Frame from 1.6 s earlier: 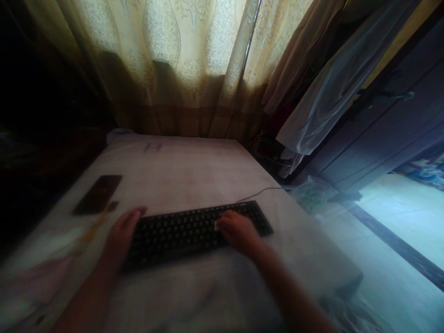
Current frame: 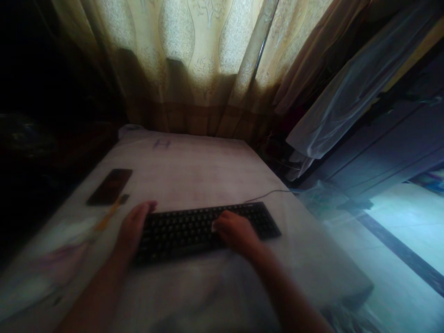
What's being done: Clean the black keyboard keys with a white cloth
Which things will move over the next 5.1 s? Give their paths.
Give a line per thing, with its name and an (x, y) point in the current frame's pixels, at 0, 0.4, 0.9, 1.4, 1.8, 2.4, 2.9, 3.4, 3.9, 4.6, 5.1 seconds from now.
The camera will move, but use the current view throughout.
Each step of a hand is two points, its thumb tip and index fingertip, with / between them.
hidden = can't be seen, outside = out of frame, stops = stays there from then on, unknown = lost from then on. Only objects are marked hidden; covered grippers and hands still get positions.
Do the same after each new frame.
small white cloth: (214, 227) (215, 225) (199, 229) (205, 230) (186, 228) (186, 229) (179, 230) (169, 233) (143, 236) (145, 239) (165, 234)
left hand: (147, 204)/(154, 204) (148, 204)/(154, 203) (147, 203)/(154, 204) (147, 203)/(154, 203) (147, 203)/(154, 204) (144, 203)/(153, 204) (132, 199)/(142, 203) (117, 200)/(128, 199) (109, 202)/(124, 198) stops
right hand: (220, 228)/(214, 228) (221, 227)/(214, 227) (206, 229)/(198, 231) (213, 231)/(205, 230) (193, 229)/(186, 228) (191, 229)/(184, 232) (185, 230)/(179, 233) (175, 233)/(168, 236) (147, 238)/(144, 240) (151, 238)/(145, 242) (171, 234)/(162, 237)

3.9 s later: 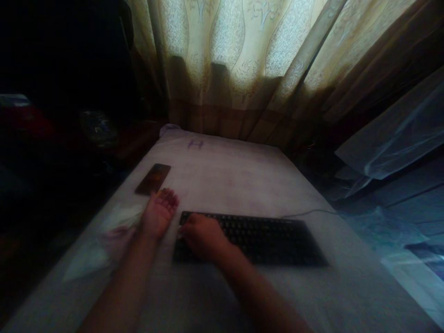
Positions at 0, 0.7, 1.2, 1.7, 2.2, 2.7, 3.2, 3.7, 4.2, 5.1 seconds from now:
small white cloth: (180, 231) (183, 234) (201, 234) (198, 235) (194, 238) (184, 234) (182, 240) (211, 234) (195, 235) (225, 228)
left hand: (154, 193)/(167, 191) (154, 193)/(166, 191) (154, 193)/(166, 191) (155, 193)/(166, 191) (156, 193)/(167, 191) (156, 193)/(167, 191) (155, 192)/(167, 191) (163, 193)/(175, 190) (165, 194)/(177, 191) (178, 194)/(182, 194)
right hand: (184, 234)/(180, 235) (188, 234)/(181, 237) (207, 235)/(198, 236) (206, 236)/(197, 238) (201, 237)/(195, 239) (188, 235)/(186, 239) (185, 242)/(184, 247) (218, 239)/(208, 237) (198, 238)/(192, 234) (227, 226)/(223, 223)

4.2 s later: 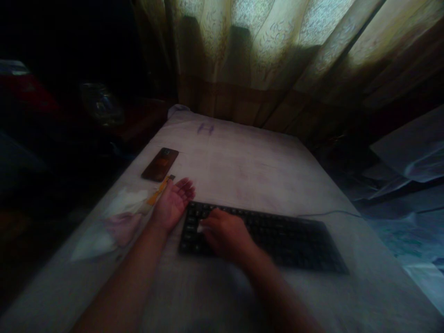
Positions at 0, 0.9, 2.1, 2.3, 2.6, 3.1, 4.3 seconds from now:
small white cloth: (202, 227) (237, 224) (235, 228) (233, 225) (229, 224) (211, 222) (195, 221)
left hand: (171, 181)/(184, 178) (186, 183)/(190, 182) (222, 222)/(223, 224) (224, 223)/(223, 226) (224, 222)/(223, 228) (194, 177)/(194, 184) (191, 174)/(193, 179)
right hand: (206, 230)/(199, 225) (239, 223)/(234, 218) (231, 234)/(228, 220) (234, 228)/(230, 223) (234, 226)/(227, 225) (214, 225)/(209, 223) (201, 224)/(198, 225)

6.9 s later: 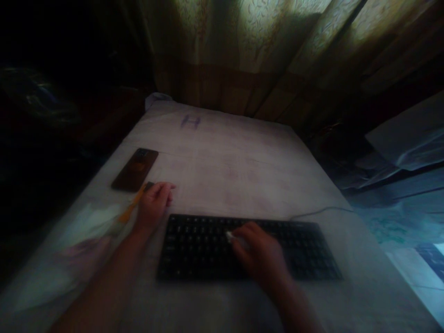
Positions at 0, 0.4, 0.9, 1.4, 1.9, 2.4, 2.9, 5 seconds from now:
small white cloth: (230, 237) (223, 238) (245, 237) (240, 236) (259, 236) (253, 237) (277, 238) (267, 243)
right hand: (236, 238)/(232, 239) (230, 240)/(225, 240) (251, 239)/(246, 239) (245, 239)/(240, 237) (265, 237)/(261, 237) (258, 239)/(253, 238) (282, 239)/(278, 239) (274, 248)/(268, 245)

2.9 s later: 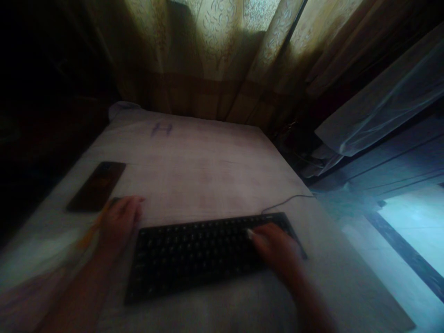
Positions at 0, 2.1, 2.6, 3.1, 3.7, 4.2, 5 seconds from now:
small white cloth: (250, 234) (241, 241) (240, 245) (236, 248) (216, 251) (224, 251) (202, 254)
right hand: (255, 234)/(252, 234) (247, 244)/(241, 242) (247, 247)/(240, 246) (243, 250)/(237, 248) (221, 254)/(215, 251) (229, 253)/(221, 250) (207, 257)/(200, 255)

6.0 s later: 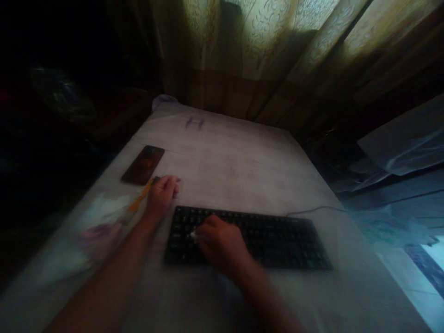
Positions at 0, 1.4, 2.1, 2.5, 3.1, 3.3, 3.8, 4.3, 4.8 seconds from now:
small white cloth: (194, 236) (178, 236) (177, 246) (194, 247) (195, 239) (202, 240) (197, 248) (198, 239) (216, 237)
right hand: (201, 239)/(196, 236) (183, 237)/(180, 238) (186, 244)/(187, 250) (202, 248)/(195, 247) (202, 241)/(196, 239) (208, 243)/(202, 240) (205, 249)/(199, 248) (206, 243)/(199, 239) (223, 240)/(215, 236)

